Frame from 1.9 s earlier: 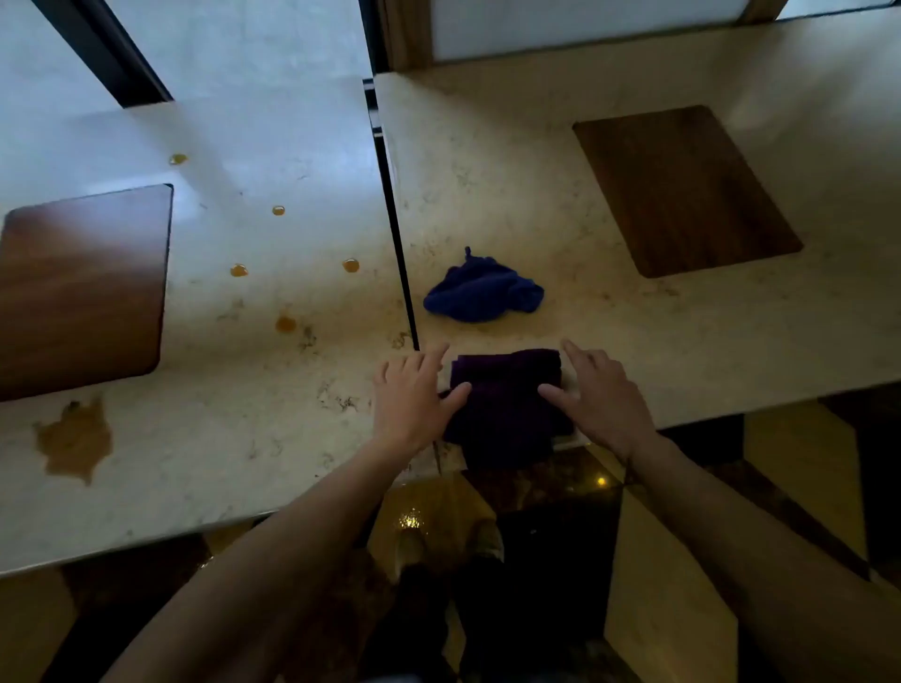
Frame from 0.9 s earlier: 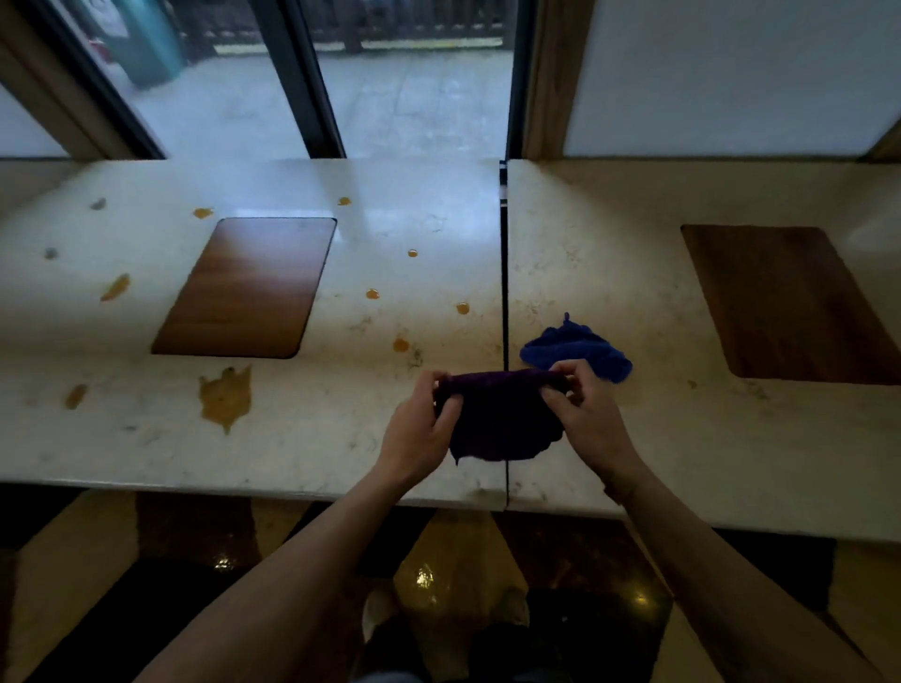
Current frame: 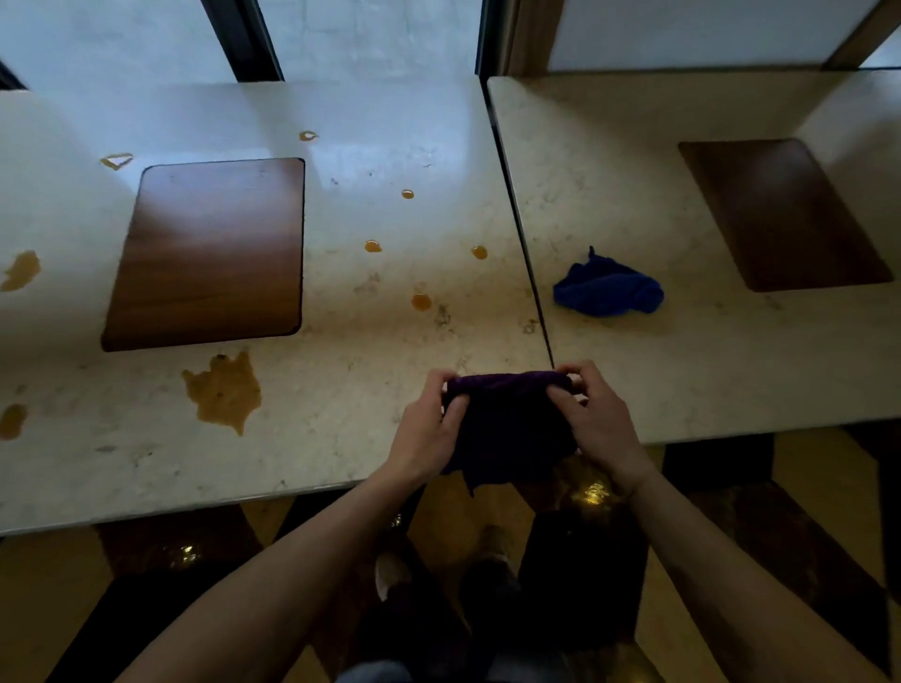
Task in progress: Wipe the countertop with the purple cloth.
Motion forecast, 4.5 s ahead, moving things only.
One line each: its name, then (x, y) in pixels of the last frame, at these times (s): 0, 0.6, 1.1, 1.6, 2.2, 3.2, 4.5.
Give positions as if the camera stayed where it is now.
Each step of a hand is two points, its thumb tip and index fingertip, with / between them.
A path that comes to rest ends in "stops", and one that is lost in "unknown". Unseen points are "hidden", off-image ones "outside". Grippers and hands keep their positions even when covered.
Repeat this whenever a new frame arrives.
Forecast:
purple cloth: (508, 424) (508, 402) (492, 357) (481, 209) (431, 86) (438, 392) (323, 132)
left hand: (461, 387)/(463, 377) (400, 364)/(389, 343) (349, 285)/(325, 254) (350, 292)/(325, 264) (350, 285)/(322, 254) (322, 272)/(309, 251) (273, 256)/(262, 230)
right hand: (552, 379)/(552, 368) (462, 433)/(474, 381) (442, 375)/(466, 329) (437, 214)/(456, 188) (402, 105)/(409, 83) (381, 398)/(416, 360) (298, 156)/(295, 135)

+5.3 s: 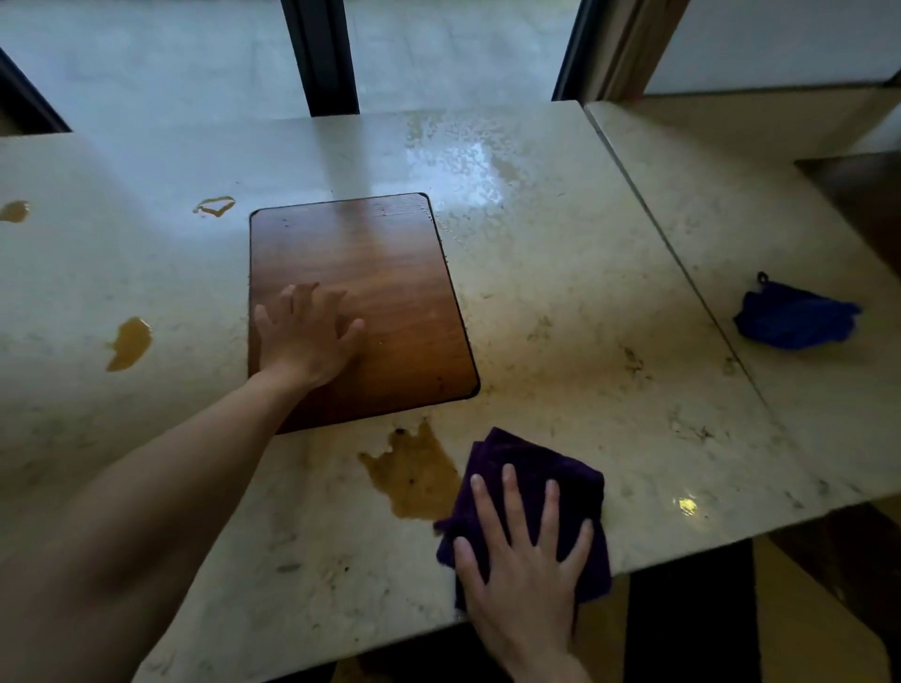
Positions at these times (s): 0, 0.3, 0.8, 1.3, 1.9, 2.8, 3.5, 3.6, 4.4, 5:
purple cloth: (527, 521) (492, 392) (411, 130) (376, 206) (443, 552) (367, 157) (297, 245) (313, 315) (178, 609) (264, 163)
left hand: (359, 321)/(341, 293) (342, 300)/(326, 279) (339, 306)/(324, 284) (338, 297)/(322, 275) (244, 388)/(233, 354) (248, 375)/(252, 334) (238, 358)/(226, 339) (233, 356)/(218, 340) (27, 380)/(23, 359) (57, 375)/(47, 340)
right hand: (460, 540)/(482, 487) (433, 373)/(458, 334) (373, 140)/(374, 119) (352, 242)/(332, 221) (385, 566)/(400, 513) (326, 156)/(338, 139) (267, 278)/(254, 255) (277, 343)/(266, 317) (111, 621)/(166, 546) (220, 145)/(250, 129)

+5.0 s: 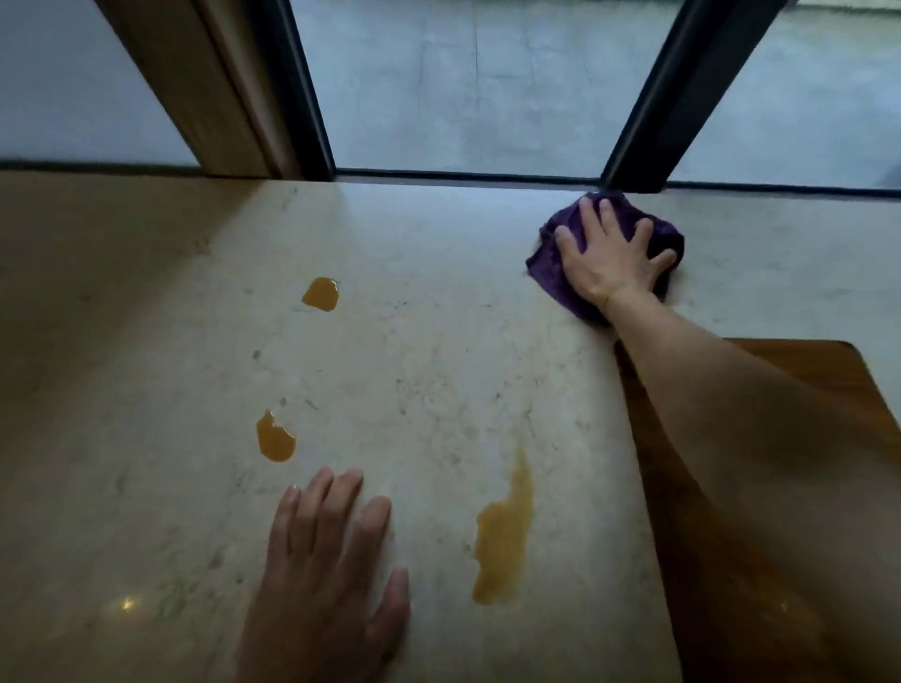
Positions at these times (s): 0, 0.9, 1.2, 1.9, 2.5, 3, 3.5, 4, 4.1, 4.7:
purple cloth: (605, 255) outside outside (448, 566) (461, 219) (391, 427) outside outside (254, 637) (351, 210)
left hand: (389, 571)/(372, 506) (385, 584)/(371, 519) (210, 647)/(210, 563) (149, 527)/(158, 458) (158, 531)/(164, 455) (147, 516)/(157, 443) (20, 632)/(61, 542) (47, 517)/(83, 445) (51, 522)/(81, 450) (73, 524)/(96, 448)
right hand: (563, 228)/(587, 204) outside outside (370, 532)/(387, 466) (407, 208)/(414, 183) (324, 432)/(326, 376) outside outside/(223, 626) (201, 560)/(263, 500) (300, 210)/(297, 180)

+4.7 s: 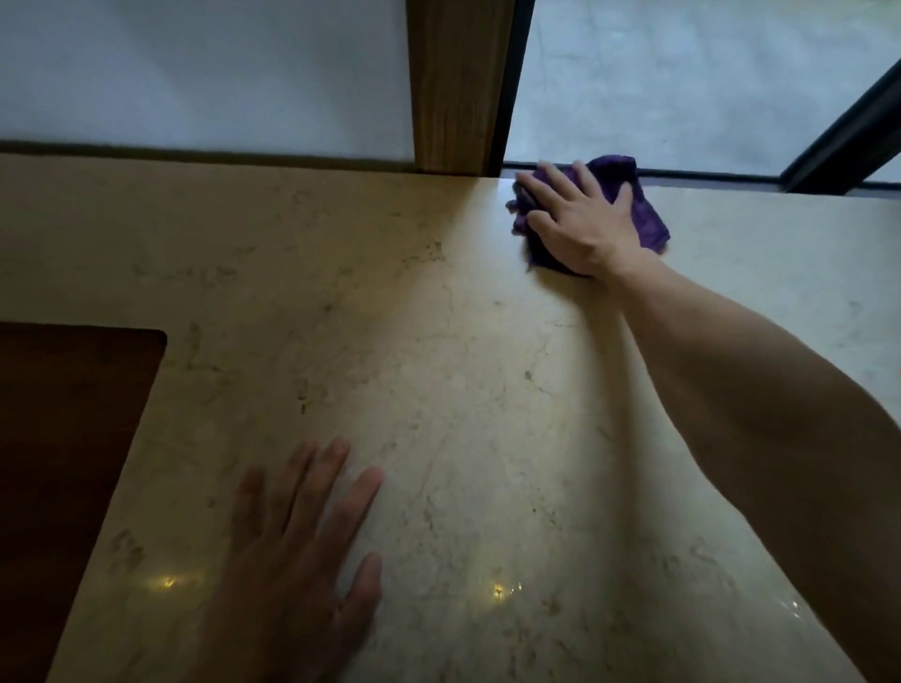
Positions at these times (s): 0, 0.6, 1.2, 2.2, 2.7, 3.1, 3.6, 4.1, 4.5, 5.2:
purple cloth: (588, 214) (549, 535) outside (516, 228) (435, 432) outside outside outside outside hidden
left hand: (367, 559)/(364, 473) (369, 548)/(364, 463) outside/(282, 603) (230, 508)/(249, 429) (222, 494)/(242, 419) outside outside outside outside unknown
right hand: (532, 212)/(519, 178) (484, 618)/(457, 538) outside (449, 213)/(467, 185) (348, 456)/(342, 394) outside outside outside unknown

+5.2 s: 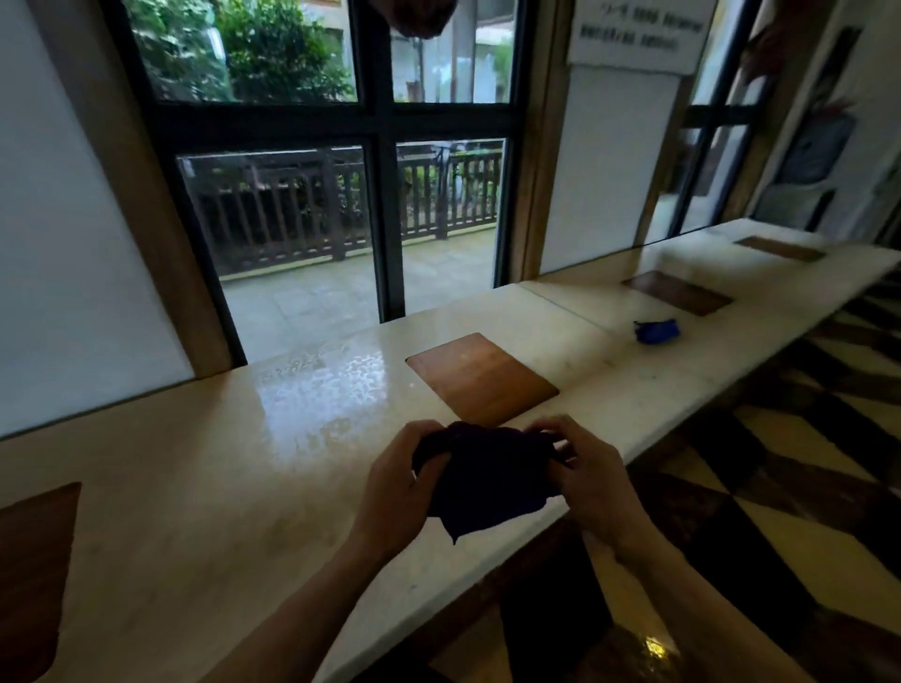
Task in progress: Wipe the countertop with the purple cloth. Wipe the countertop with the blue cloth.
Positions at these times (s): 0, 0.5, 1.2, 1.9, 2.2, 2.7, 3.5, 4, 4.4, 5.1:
purple cloth: (486, 475) (740, 449) (811, 360) (833, 328) (787, 333) (725, 353) stops
blue cloth: (656, 331) (656, 331) (656, 331) (656, 331) (656, 331) (656, 331) (666, 334) (659, 339) (660, 315) (671, 348)
left hand: (452, 446)/(463, 431) (694, 404)/(704, 389) (780, 325)/(793, 312) (810, 303)/(818, 297) (770, 306)/(774, 303) (710, 327)/(707, 325) (669, 332)/(662, 325) (661, 335)/(653, 328) (657, 297)/(658, 302) (664, 327)/(660, 327)
right hand: (543, 453)/(535, 431) (808, 438)/(807, 410) (867, 346)/(863, 328) (873, 320)/(873, 309) (821, 321)/(815, 317) (749, 332)/(747, 334) (731, 331)/(724, 324) (682, 328)/(669, 323) (672, 295)/(671, 305) (685, 325)/(683, 332)

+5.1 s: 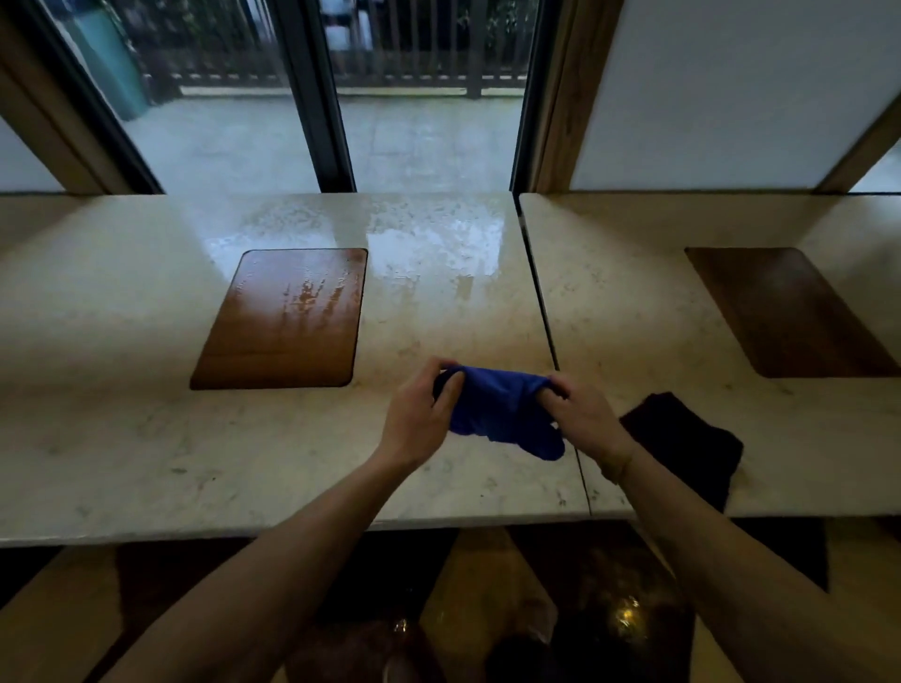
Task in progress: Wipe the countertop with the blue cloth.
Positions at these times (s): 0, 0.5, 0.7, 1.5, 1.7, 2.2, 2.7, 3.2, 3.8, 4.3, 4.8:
blue cloth: (504, 408) (524, 415) (535, 438) (529, 477) (526, 465) (516, 355) (503, 250) (480, 200) (456, 274) (453, 441) (411, 450)
left hand: (456, 374)/(461, 370) (476, 400)/(480, 388) (485, 441)/(493, 427) (373, 416)/(364, 396) (378, 379)/(365, 352) (380, 333)/(366, 312) (380, 339)/(364, 322) (381, 342)/(365, 317) (381, 332)/(365, 311) (378, 330)/(366, 309) (372, 331)/(366, 312)
right hand: (537, 386)/(525, 396) (560, 393)/(550, 403) (565, 421)/(554, 418) (469, 484)/(495, 451) (466, 457)/(496, 430) (468, 342)/(494, 326) (466, 239)/(481, 229) (444, 199)/(453, 193) (423, 281)/(425, 265) (400, 451)/(417, 421) (353, 441)/(382, 421)

